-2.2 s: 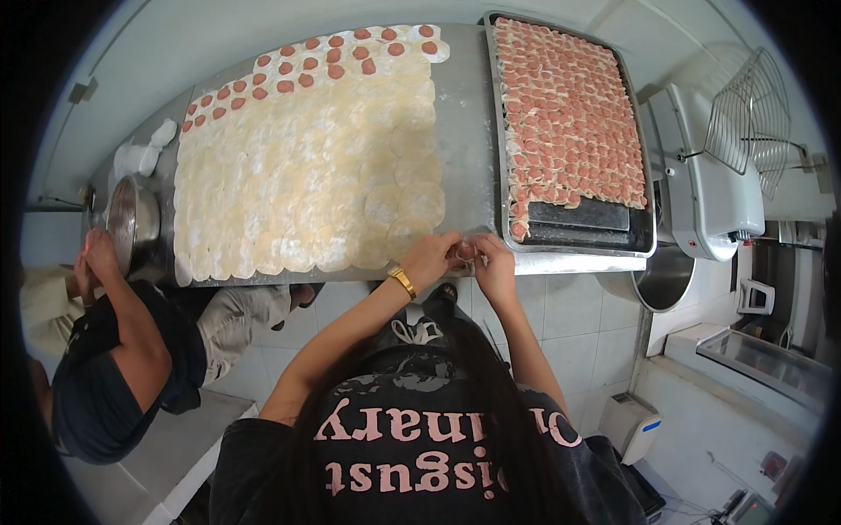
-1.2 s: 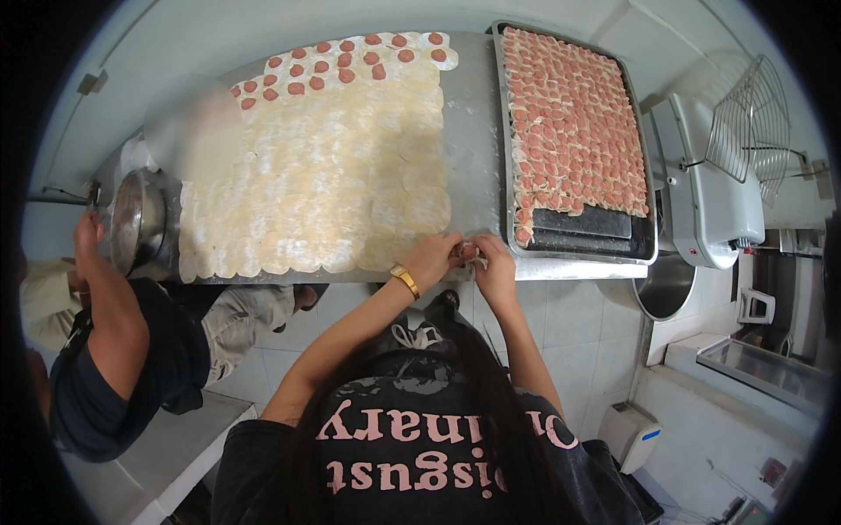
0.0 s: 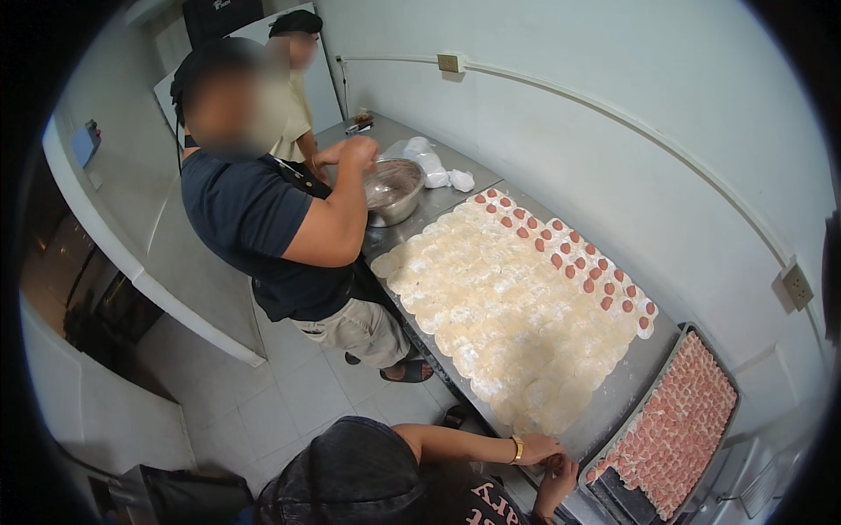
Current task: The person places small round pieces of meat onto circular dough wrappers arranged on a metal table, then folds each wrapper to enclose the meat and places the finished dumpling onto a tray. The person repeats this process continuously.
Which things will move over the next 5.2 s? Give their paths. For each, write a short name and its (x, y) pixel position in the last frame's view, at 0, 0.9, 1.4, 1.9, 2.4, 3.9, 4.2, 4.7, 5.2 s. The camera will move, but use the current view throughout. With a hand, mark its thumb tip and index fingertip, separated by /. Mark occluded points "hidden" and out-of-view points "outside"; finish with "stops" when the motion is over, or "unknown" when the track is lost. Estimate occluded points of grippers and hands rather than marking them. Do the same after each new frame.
meat dumpling in round wrapper: (557, 462) (638, 511) (639, 498) stops
meat dumpling in round wrapper: (557, 224) (557, 224) (557, 224) (557, 224) (557, 224) (535, 458) (535, 456) (540, 447) (537, 460)
left hand: (546, 459)/(556, 454) (449, 378)/(455, 368) (460, 385)/(464, 375) (494, 350)/(493, 343) (541, 221)/(537, 222) (531, 445)/(541, 443) (534, 454)/(541, 448) (537, 454)/(542, 442) (533, 464)/(542, 453)
right hand: (550, 467)/(560, 456) (630, 511)/(637, 507) (633, 495)/(641, 493) (635, 495)/(657, 492) outside (544, 472)/(548, 464) (544, 468)/(549, 461) (546, 466)/(555, 456) (548, 470)/(556, 458)

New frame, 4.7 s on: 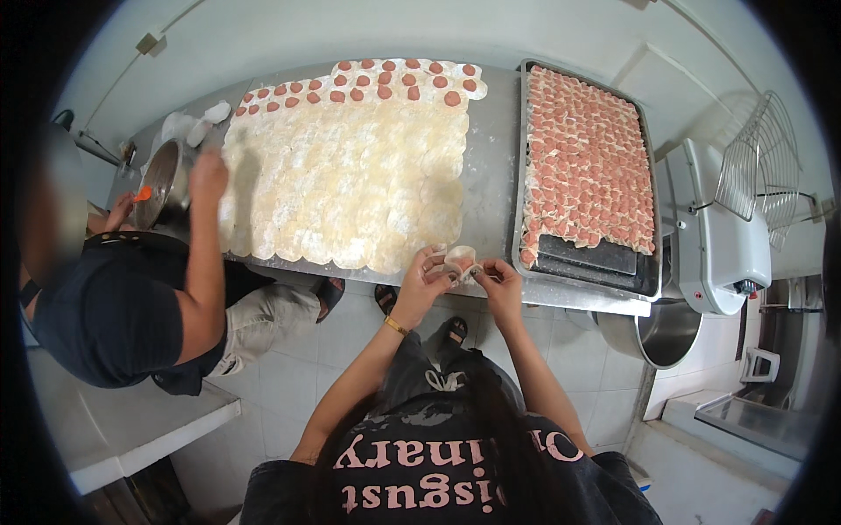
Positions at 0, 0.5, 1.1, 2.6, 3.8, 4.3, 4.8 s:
meat dumpling in round wrapper: (461, 262) (470, 275) (473, 278) (465, 273) (463, 269) (456, 264) (543, 247)
left hand: (451, 274)/(447, 259) (461, 284)/(459, 268) (467, 287)/(463, 270) (460, 282)/(456, 267) (459, 271)/(460, 255) (456, 267)/(456, 253) (417, 263)/(418, 241)
right hand: (475, 277)/(476, 262) (482, 279)/(479, 263) (482, 284)/(477, 268) (481, 280)/(475, 263) (478, 279)/(473, 258) (471, 274)/(466, 254) (550, 255)/(560, 240)

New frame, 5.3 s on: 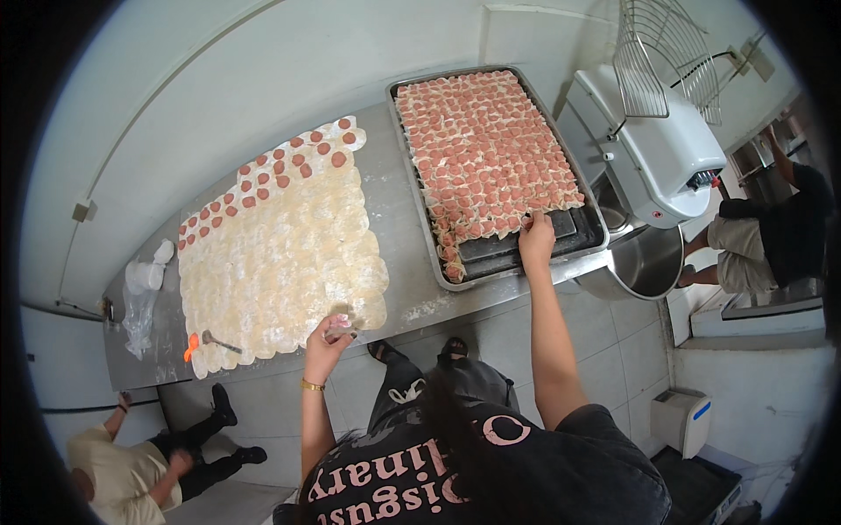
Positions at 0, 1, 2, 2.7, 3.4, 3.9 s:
meat dumpling in round wrapper: (530, 220) (552, 217) hidden hidden hidden hidden
meat dumpling in round wrapper: (244, 169) (244, 169) (267, 176) (310, 237) (402, 303) (408, 303)
left hand: (350, 337)/(343, 317) (250, 287)/(246, 281) (261, 177)/(262, 182) (304, 228)/(317, 228) (384, 301)/(391, 293) (393, 303)/(402, 300)
right hand: (528, 228)/(532, 219) (547, 228)/(558, 211) (479, 333)/(487, 320) (379, 269)/(381, 260) (420, 299)/(416, 297) (426, 308)/(421, 296)

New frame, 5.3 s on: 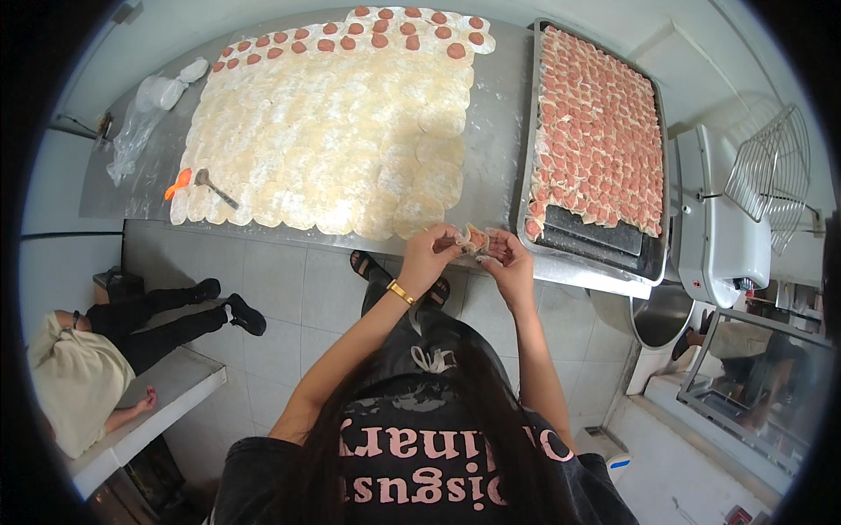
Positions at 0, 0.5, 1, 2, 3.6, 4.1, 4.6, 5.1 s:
meat dumpling in round wrapper: (476, 240) (474, 248) (469, 248) (470, 246) (623, 230) (632, 236) hidden hidden
left hand: (459, 250)/(457, 239) (463, 257)/(462, 240) (466, 261)/(461, 242) (458, 257)/(458, 242) (401, 249)/(398, 228) (342, 136)/(338, 125) (354, 27)/(348, 25) (356, 7)/(360, 9)
right hand: (484, 258)/(488, 233) (486, 255)/(483, 232) (482, 254)/(478, 233) (482, 254)/(478, 231) (613, 229)/(625, 225) (620, 237)/(641, 230) (605, 285)/(633, 268) (593, 290)/(622, 272)

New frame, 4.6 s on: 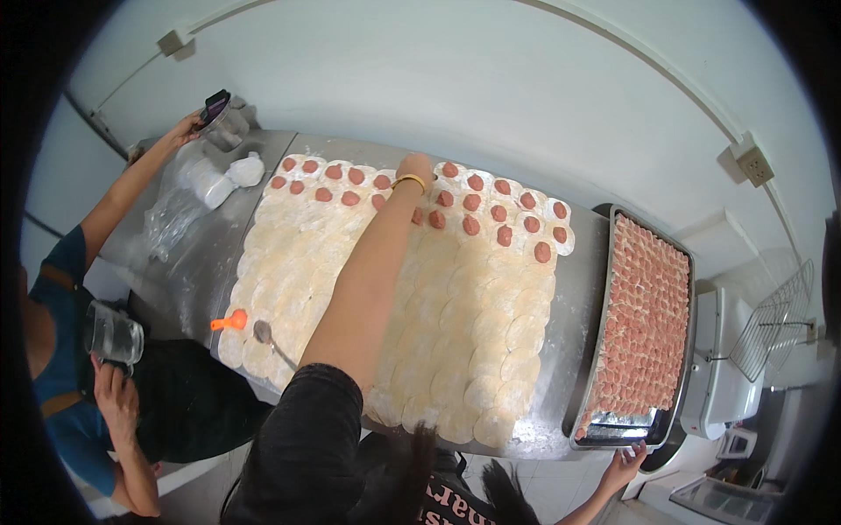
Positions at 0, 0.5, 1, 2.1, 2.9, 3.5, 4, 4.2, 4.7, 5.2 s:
meat dumpling in round wrapper: (449, 169) (444, 160) (526, 337) (528, 443) stops
left hand: (432, 177)/(425, 170) (438, 153)/(439, 153) (499, 316)/(514, 304) (511, 437)/(511, 431) (509, 441)/(510, 437) (517, 447)/(519, 434) (519, 444)/(515, 434) (517, 444)/(515, 433) (514, 440)/(512, 432) (486, 312)/(481, 307)
right hand: (620, 455)/(644, 442) (612, 466)/(636, 453) (542, 393)/(542, 379) (530, 441)/(532, 429) (527, 446)/(533, 430) (533, 442)/(535, 433) (530, 442)/(530, 429) (529, 440)/(529, 428) (528, 438)/(528, 426) (521, 442)/(522, 433)

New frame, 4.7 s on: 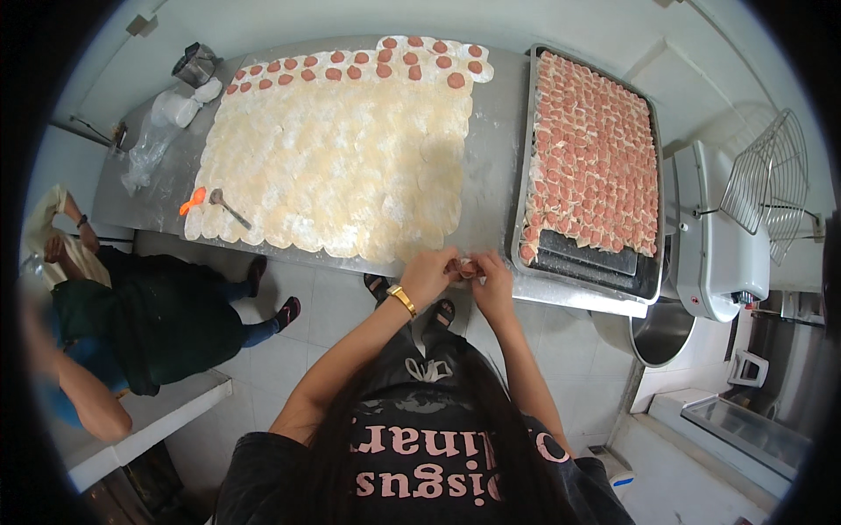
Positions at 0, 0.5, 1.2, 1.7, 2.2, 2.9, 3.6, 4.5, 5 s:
meat dumpling in round wrapper: (467, 268) (469, 277) (528, 316) (628, 280) (619, 262) (629, 261) hidden hidden hidden
meat dumpling in round wrapper: (389, 43) (389, 43) (389, 43) (393, 43) (387, 33) (513, 210) (465, 267) stops
left hand: (458, 274)/(453, 263) (397, 127)/(394, 125) (375, 59)/(369, 58) (374, 49)/(368, 53) (327, 55)/(338, 52) (450, 209)/(469, 204) (453, 254)/(461, 248) (457, 270)/(457, 253) (467, 274)/(460, 260)
right hand: (476, 274)/(471, 255) (468, 276)/(465, 264) (519, 319)/(533, 311) (624, 280)/(633, 276) (610, 265)/(623, 256) (616, 264)/(635, 254) (487, 269)/(485, 260) (481, 276)/(485, 260) (481, 277)/(483, 256)

